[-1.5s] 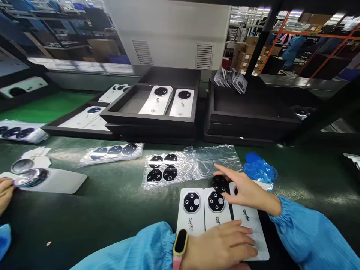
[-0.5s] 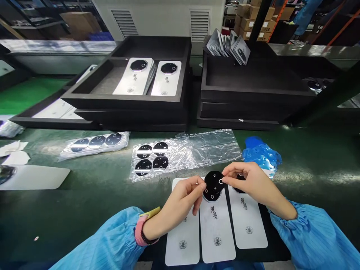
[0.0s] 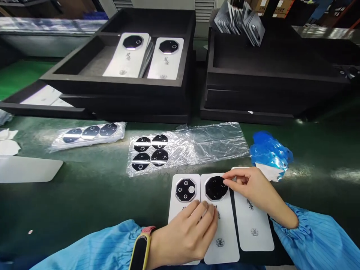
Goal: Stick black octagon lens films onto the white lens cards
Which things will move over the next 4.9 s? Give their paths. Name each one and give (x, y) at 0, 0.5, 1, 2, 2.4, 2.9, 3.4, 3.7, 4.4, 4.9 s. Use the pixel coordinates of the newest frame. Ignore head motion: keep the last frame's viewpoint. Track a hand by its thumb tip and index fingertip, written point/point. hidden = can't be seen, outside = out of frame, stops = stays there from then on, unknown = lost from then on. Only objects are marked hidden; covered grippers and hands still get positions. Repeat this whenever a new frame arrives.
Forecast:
right hand: (223, 178)/(219, 181) (225, 179)/(226, 184) (223, 183)/(225, 189) (221, 182)/(220, 186) (222, 182)/(220, 186) (222, 183)/(219, 185) (222, 183)/(217, 182) (223, 182)/(214, 179) (222, 179)/(212, 177) (222, 180)/(214, 183)

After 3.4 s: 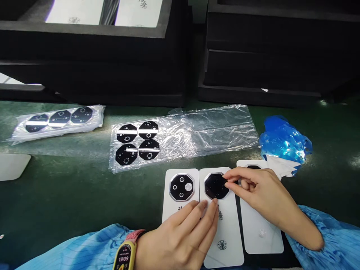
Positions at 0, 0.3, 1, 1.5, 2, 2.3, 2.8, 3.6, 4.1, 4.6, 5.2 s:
right hand: (227, 181)/(219, 179) (228, 180)/(215, 176) (226, 177)/(213, 174) (227, 178)/(216, 182) (223, 175)/(219, 182) (224, 174)/(219, 181) (221, 173)/(217, 179) (224, 172)/(217, 178) (223, 173)/(216, 178) (223, 170)/(217, 179) (228, 176)/(217, 180)

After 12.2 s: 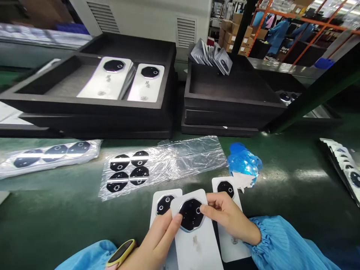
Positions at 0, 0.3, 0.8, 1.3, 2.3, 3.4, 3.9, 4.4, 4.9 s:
black octagon lens film: (191, 214) (191, 212) (193, 210) (194, 215) (195, 216) (204, 193) hidden hidden hidden
white lens card: (196, 241) (193, 244) (193, 239) (190, 243) (190, 243) (211, 221) hidden hidden hidden
left hand: (181, 216)/(187, 216) (180, 208)/(185, 223) (186, 216)/(197, 214) (186, 220)/(195, 216) (188, 218)/(197, 213) outside/(227, 246) (226, 259)/(220, 253) outside/(218, 260) unknown
right hand: (195, 207)/(210, 217) (197, 211)/(197, 222) (194, 217)/(188, 221) (193, 212)/(198, 232) (201, 202)/(205, 229) (185, 192)/(182, 199) (122, 192)/(133, 174) (119, 187)/(133, 170) (118, 191)/(131, 175)

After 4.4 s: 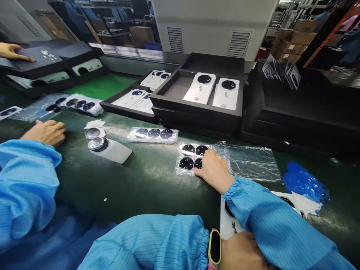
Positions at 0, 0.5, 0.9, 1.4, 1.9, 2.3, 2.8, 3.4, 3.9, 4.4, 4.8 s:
black octagon lens film: (199, 164) (199, 165) (230, 167) (259, 203) (250, 196) (246, 200) (241, 202) (236, 203) stops
right hand: (196, 168)/(204, 158) (195, 171)/(202, 162) (231, 176)/(228, 157) (265, 210)/(269, 178) (263, 188)/(259, 190) (254, 191)/(251, 191) (248, 190)/(243, 189) (240, 194)/(235, 196) (239, 193)/(235, 194) stops

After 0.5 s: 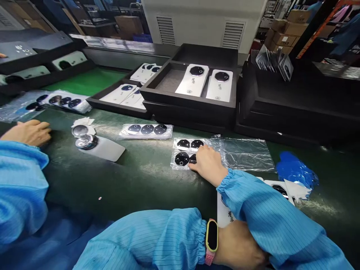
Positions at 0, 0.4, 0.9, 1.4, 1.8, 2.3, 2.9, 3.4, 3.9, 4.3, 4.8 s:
black octagon lens film: (195, 159) (225, 159) (252, 191) (245, 186) (240, 190) (236, 191) (231, 193) stops
right hand: (190, 165)/(197, 156) (225, 167)/(223, 149) (258, 197)/(261, 165) (256, 177)/(253, 179) (248, 180)/(245, 181) (242, 180)/(237, 179) (235, 184)/(231, 186) (235, 183)/(230, 185) (235, 184)/(231, 185) (236, 181)/(232, 186) (237, 179)/(232, 187)

